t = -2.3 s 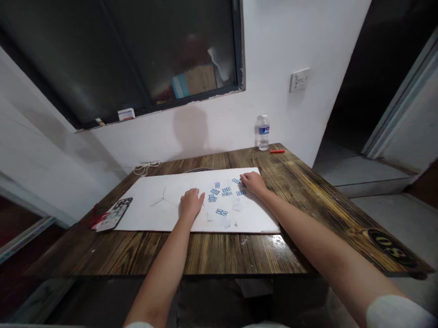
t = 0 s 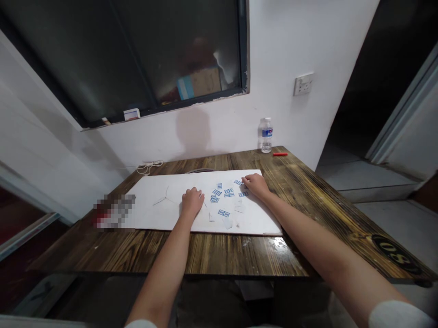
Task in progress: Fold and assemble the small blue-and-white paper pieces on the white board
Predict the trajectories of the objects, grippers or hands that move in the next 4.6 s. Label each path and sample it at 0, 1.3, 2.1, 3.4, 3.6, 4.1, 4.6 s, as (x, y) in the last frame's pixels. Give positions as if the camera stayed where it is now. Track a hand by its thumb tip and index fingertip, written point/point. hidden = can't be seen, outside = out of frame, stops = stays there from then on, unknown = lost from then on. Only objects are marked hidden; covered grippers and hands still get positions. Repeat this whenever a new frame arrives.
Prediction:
left hand: (203, 194)/(202, 196) (193, 196)/(199, 197) (203, 196)/(203, 191) (197, 195)/(203, 194) (204, 195)/(211, 194) stops
right hand: (243, 178)/(243, 184) (243, 179)/(244, 184) (243, 179)/(244, 184) (243, 179)/(243, 185) (242, 179)/(243, 184) (233, 192)/(233, 194) (234, 192)/(233, 194)

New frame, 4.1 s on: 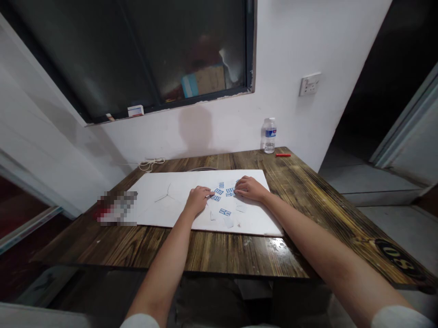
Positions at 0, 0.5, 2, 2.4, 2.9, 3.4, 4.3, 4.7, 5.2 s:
left hand: (206, 196)/(215, 194) (204, 194)/(213, 194) (222, 206)/(225, 201) (220, 199)/(222, 198) (220, 200)/(224, 200) (227, 211)/(230, 205) (225, 210)/(223, 207) (225, 208)/(228, 207) (227, 205)/(227, 207)

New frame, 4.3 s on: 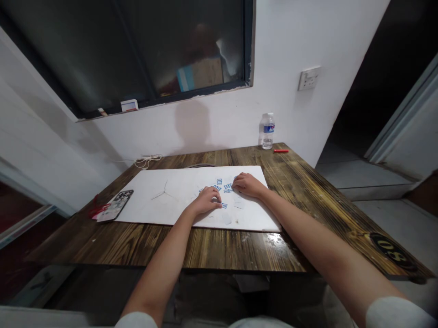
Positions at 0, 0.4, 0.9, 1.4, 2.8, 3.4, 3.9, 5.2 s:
left hand: (222, 206)/(220, 204) (223, 205)/(225, 203) (224, 202)/(224, 204) (222, 200)/(223, 205) (188, 176)/(194, 182) (180, 178)/(186, 185) (182, 176)/(185, 185) (213, 196)/(215, 193)

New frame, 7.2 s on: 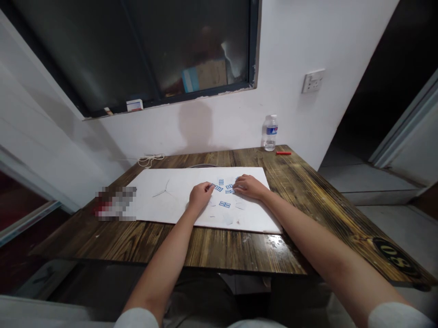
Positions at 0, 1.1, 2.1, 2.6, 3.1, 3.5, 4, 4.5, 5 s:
blue-and-white paper piece: (212, 188) (206, 184) (203, 183) (203, 183) (204, 183) stops
left hand: (214, 186)/(214, 189) (211, 183)/(208, 183) (209, 182)/(205, 183) (208, 182)/(205, 182) (208, 182)/(206, 182) (209, 182)/(206, 183) stops
right hand: (234, 189)/(232, 189) (234, 190)/(232, 189) (230, 186)/(228, 186) (225, 200)/(220, 197) (227, 215)/(219, 204) (224, 212)/(219, 203) stops

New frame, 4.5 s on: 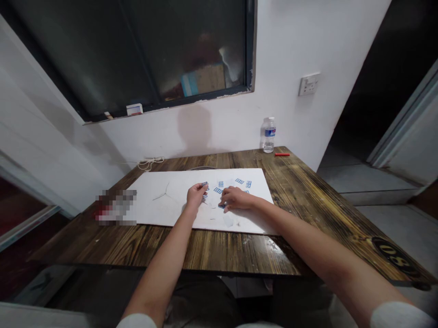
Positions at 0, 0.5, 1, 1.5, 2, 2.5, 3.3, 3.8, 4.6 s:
right hand: (224, 213)/(220, 206) (224, 212)/(220, 206) (224, 213)/(220, 205) (224, 212)/(219, 204) (224, 212)/(221, 205) (223, 210)/(222, 205) (224, 202)/(222, 205) (225, 198)/(221, 201) (222, 200)/(229, 199)

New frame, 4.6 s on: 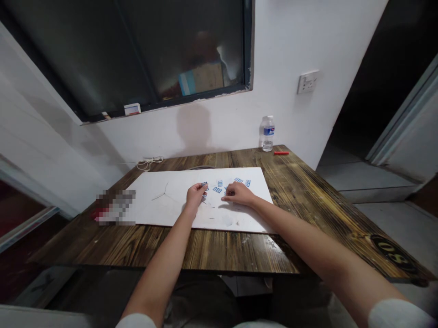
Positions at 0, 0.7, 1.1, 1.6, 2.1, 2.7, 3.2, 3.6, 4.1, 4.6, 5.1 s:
blue-and-white paper piece: (205, 186) (205, 186) (205, 186) (205, 187) (207, 186) (212, 188) (219, 193) (219, 194) (220, 195) (220, 194) (219, 191)
left hand: (210, 184)/(207, 186) (210, 185)/(207, 186) (211, 185)/(207, 186) (210, 185)/(207, 186) (212, 186)/(209, 187) (215, 186)/(213, 187) (221, 193)/(218, 194) (223, 196)/(221, 197) (224, 197)/(222, 198) (223, 196)/(221, 196) (219, 192)/(218, 193)
right hand: (222, 199)/(228, 198) (223, 202)/(226, 200) (223, 194)/(222, 194) (226, 189)/(222, 189) (224, 189)/(221, 189) (223, 191)/(226, 188) (223, 195)/(226, 195) (223, 196)/(225, 196) (222, 196)/(226, 196) (222, 198)/(227, 198) (225, 188)/(229, 190)

